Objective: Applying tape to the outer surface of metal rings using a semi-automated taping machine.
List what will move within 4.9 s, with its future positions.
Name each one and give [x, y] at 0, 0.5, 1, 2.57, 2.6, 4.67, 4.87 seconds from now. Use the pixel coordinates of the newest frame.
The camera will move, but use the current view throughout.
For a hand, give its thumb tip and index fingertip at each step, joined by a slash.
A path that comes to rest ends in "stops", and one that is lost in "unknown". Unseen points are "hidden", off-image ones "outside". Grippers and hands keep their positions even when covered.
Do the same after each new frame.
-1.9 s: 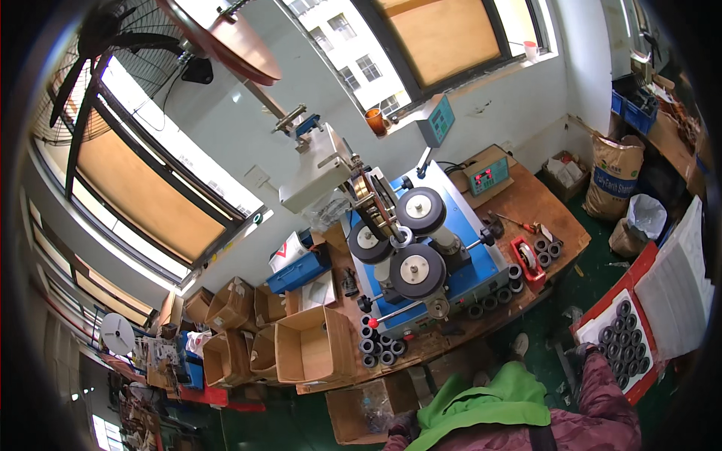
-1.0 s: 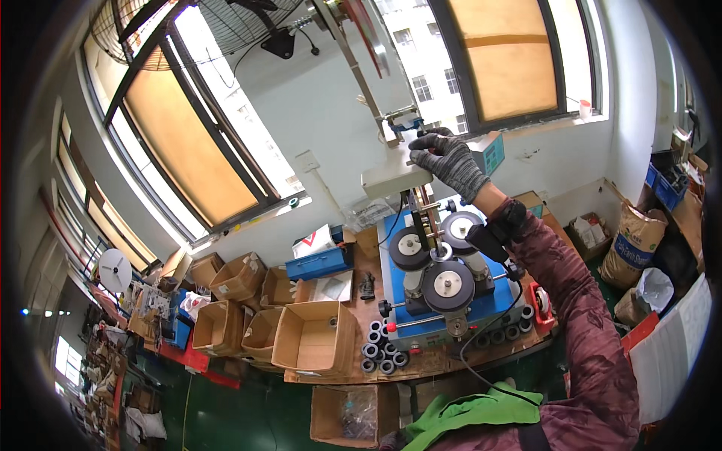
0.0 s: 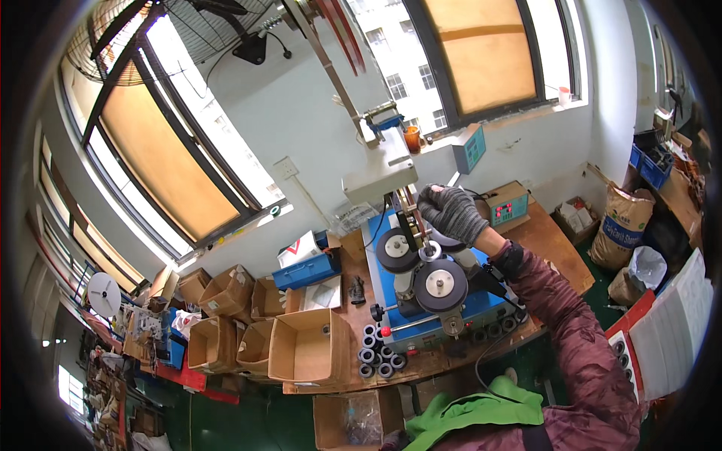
left hand: [400, 420]/[402, 424] [392, 423]/[395, 426] [413, 417]/[414, 421] [428, 419]/[431, 422] [427, 418]/[430, 421] [395, 426]/[394, 424] [391, 428]/[391, 426]
right hand: [422, 206]/[428, 203] [447, 318]/[448, 314] [503, 337]/[501, 334] [518, 341]/[518, 340] [519, 342]/[519, 340] [555, 385]/[572, 377] [564, 381]/[583, 372]

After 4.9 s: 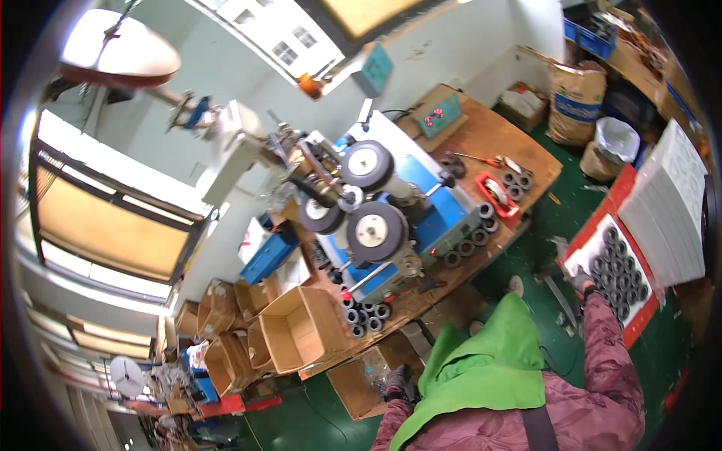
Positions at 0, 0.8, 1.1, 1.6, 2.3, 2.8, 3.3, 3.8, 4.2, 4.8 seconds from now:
left hand: [409, 373]/[409, 370] [411, 365]/[413, 368] [410, 368]/[412, 370] [414, 368]/[417, 370] [431, 350]/[435, 351] [443, 345]/[446, 346] [425, 336]/[428, 336] [421, 325]/[424, 327] [434, 304]/[434, 303] [400, 292]/[408, 288]
right hand: [566, 282]/[584, 268] [568, 285]/[581, 270] [567, 285]/[580, 273] [571, 282]/[579, 272] [579, 287]/[576, 283] [584, 281]/[572, 276] [570, 267]/[572, 268] [547, 269]/[549, 263] [560, 260]/[560, 260] [559, 262]/[561, 262]

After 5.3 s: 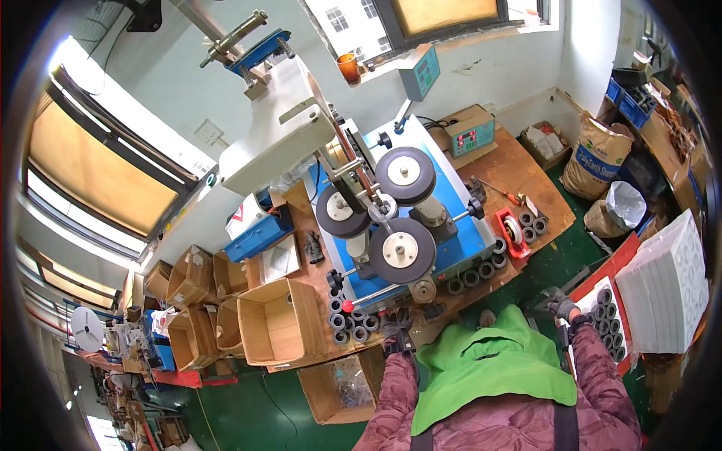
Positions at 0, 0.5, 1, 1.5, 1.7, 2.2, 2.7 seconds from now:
black swing roller with red-knobbed lever: [402, 250] [402, 250] [402, 250] [402, 253] [379, 274] [371, 289] [365, 302]
left hand: [382, 312]/[391, 308] [389, 312]/[395, 308] [361, 316]/[347, 307] [374, 309]/[364, 306] [403, 347]/[399, 350] [393, 228]/[391, 218] [380, 207]/[388, 206]
right hand: [550, 305]/[549, 302] [539, 294]/[540, 289] [473, 245]/[469, 244] [397, 222]/[401, 227] [395, 212]/[395, 227] [394, 216]/[398, 223] [375, 195]/[379, 191]

